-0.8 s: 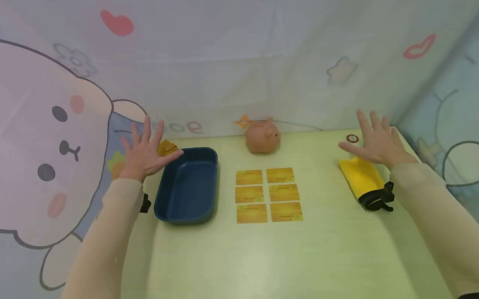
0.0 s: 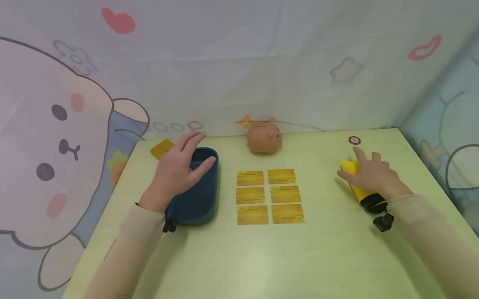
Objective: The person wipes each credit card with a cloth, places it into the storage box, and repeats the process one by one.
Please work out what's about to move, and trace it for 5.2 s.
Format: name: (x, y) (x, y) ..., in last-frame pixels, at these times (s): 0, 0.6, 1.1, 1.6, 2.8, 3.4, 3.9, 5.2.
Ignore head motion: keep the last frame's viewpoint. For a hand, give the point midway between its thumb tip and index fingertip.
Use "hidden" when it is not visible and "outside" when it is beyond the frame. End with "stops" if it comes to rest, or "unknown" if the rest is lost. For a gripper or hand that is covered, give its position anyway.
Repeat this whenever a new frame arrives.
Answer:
yellow cloth with black trim: (362, 190) (359, 182) (359, 182) (357, 186) (355, 188) (349, 190) (348, 191) (343, 188)
left hand: (210, 149) (255, 181) (273, 193) (279, 203) (282, 209) (279, 210) (282, 208) (285, 205)
right hand: (338, 158) (334, 166) (337, 168) (338, 174) (331, 166) (325, 170) (324, 170) (319, 169)

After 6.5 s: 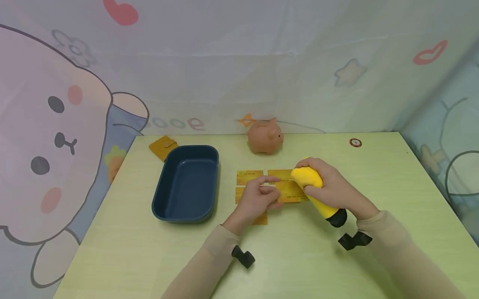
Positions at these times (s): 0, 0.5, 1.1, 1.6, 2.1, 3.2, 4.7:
yellow cloth with black trim: (319, 194) (298, 190) (298, 186) (297, 184) (296, 180) (309, 188) (327, 180)
gold credit card: (291, 192) (284, 192) (275, 183) (274, 182) (273, 180) (281, 181) (280, 175)
left hand: (278, 185) (278, 181) (273, 177) (273, 176) (271, 174) (268, 172) (264, 175)
right hand: (295, 177) (276, 185) (276, 190) (272, 187) (274, 183) (286, 179) (317, 148)

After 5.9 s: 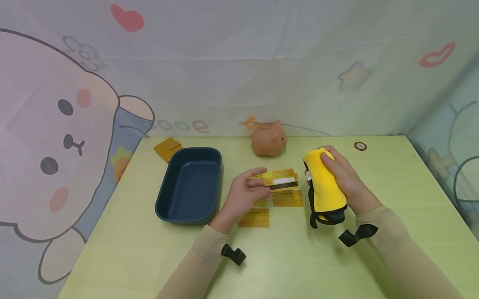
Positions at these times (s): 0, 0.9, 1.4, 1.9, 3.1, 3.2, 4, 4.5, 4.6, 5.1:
yellow cloth with black trim: (326, 185) (306, 192) (298, 191) (297, 189) (307, 190) (307, 190) (314, 189) (326, 189) (328, 189) (333, 190)
gold credit card: (281, 181) (284, 185) (276, 185) (272, 181) (277, 184) (275, 184) (266, 181) (229, 169) (222, 167) (198, 162)
left hand: (266, 177) (277, 180) (278, 179) (273, 177) (263, 177) (262, 177) (250, 176) (216, 164) (210, 161) (188, 158)
right hand: (311, 154) (284, 169) (274, 180) (274, 182) (281, 182) (281, 181) (289, 180) (300, 179) (302, 179) (307, 179)

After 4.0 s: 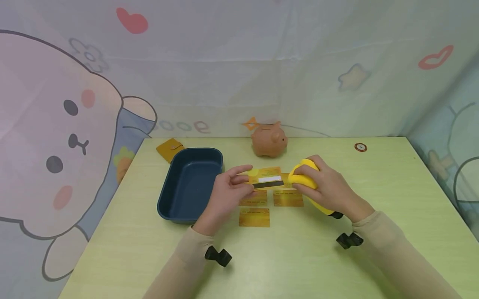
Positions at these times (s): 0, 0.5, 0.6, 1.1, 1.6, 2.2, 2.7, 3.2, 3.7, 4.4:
yellow cloth with black trim: (314, 189) (325, 188) (328, 188) (333, 189) (333, 190) (333, 191) (332, 191) (335, 192) (336, 194) (339, 200)
gold credit card: (266, 179) (230, 167) (223, 165) (199, 161) (202, 166) (206, 168) stops
left hand: (251, 175) (218, 164) (211, 161) (190, 158) (195, 161) (200, 162) (198, 161) (198, 160) (206, 150) (243, 168)
right hand: (289, 180) (300, 178) (302, 178) (307, 178) (307, 179) (307, 180) (306, 181) (308, 181) stops

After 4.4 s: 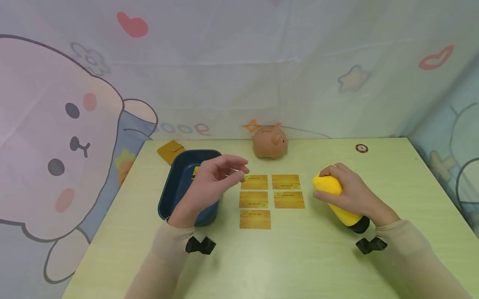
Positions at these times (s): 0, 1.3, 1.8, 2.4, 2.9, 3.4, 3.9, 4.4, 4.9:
left hand: (244, 169) (276, 195) (277, 195) (278, 194) (278, 194) (279, 195) (279, 196) (280, 193) (277, 188)

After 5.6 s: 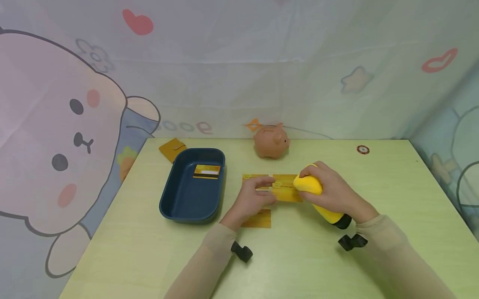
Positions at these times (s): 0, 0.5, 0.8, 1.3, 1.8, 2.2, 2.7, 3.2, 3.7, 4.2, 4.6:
yellow cloth with black trim: (321, 199) (309, 196) (306, 195) (303, 194) (300, 191) (300, 192) (300, 193) (304, 192) (311, 194) (316, 193) (321, 193)
gold credit card: (287, 191) (283, 194) hidden hidden hidden hidden (275, 187) stops
left hand: (273, 186) (279, 188) (280, 185) (279, 185) (276, 182) (276, 182) (278, 183) (272, 182) (269, 179) (266, 178) (263, 178)
right hand: (295, 185) (283, 189) (280, 190) (277, 190) (276, 186) (276, 187) (275, 187) (279, 188) (286, 188) (290, 186) (295, 183)

